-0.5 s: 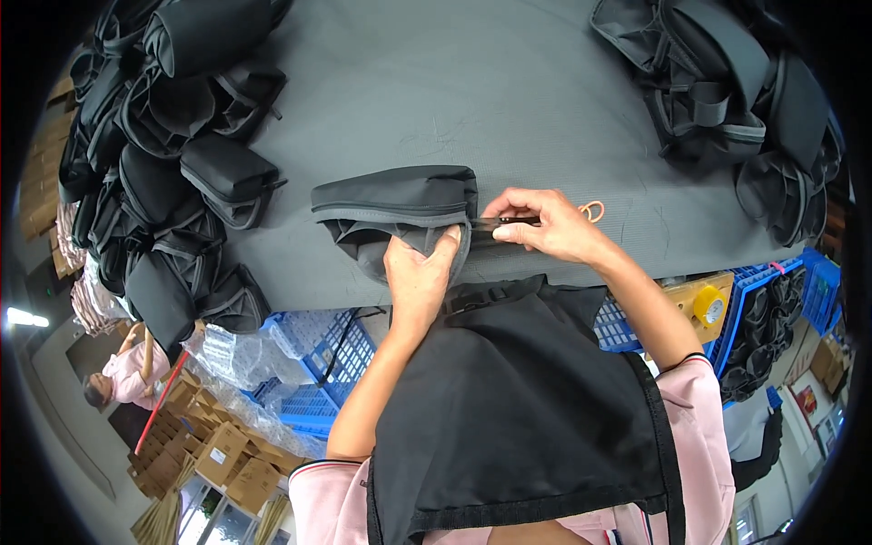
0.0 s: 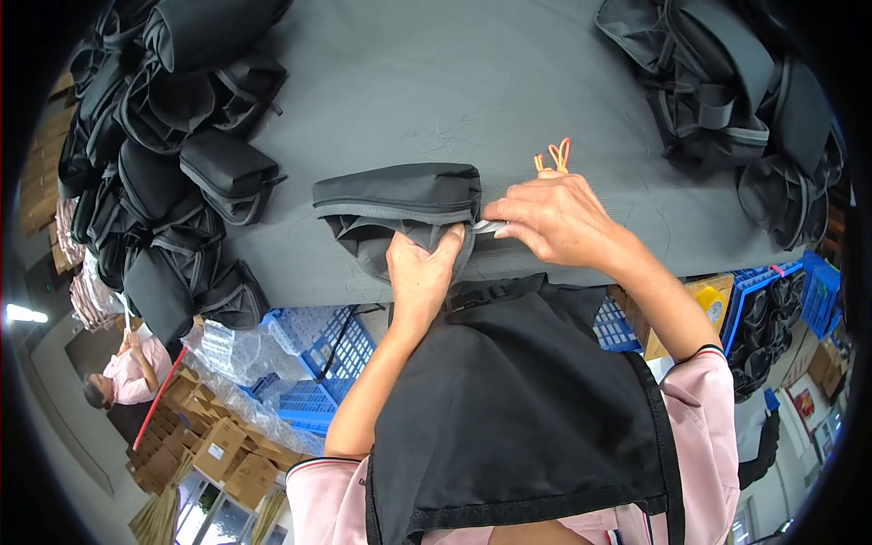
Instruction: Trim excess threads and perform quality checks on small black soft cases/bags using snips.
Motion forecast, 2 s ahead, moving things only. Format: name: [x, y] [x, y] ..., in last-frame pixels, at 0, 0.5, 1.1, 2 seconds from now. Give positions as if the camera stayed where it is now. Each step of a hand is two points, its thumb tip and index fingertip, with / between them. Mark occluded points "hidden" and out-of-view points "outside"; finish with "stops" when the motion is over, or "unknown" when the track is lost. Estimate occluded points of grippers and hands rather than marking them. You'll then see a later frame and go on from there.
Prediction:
black zippered soft case: [398, 210] [396, 206] [393, 193] [392, 196]
thread snips with orange loop: [507, 225] [504, 227] [517, 235] [484, 225]
left hand: [456, 225]/[446, 217] [457, 220]/[447, 210] [455, 193]/[443, 182] [447, 249]/[423, 206]
right hand: [505, 231]/[496, 215] [504, 235]/[500, 217] [509, 240]/[507, 224] [468, 230]/[458, 210]

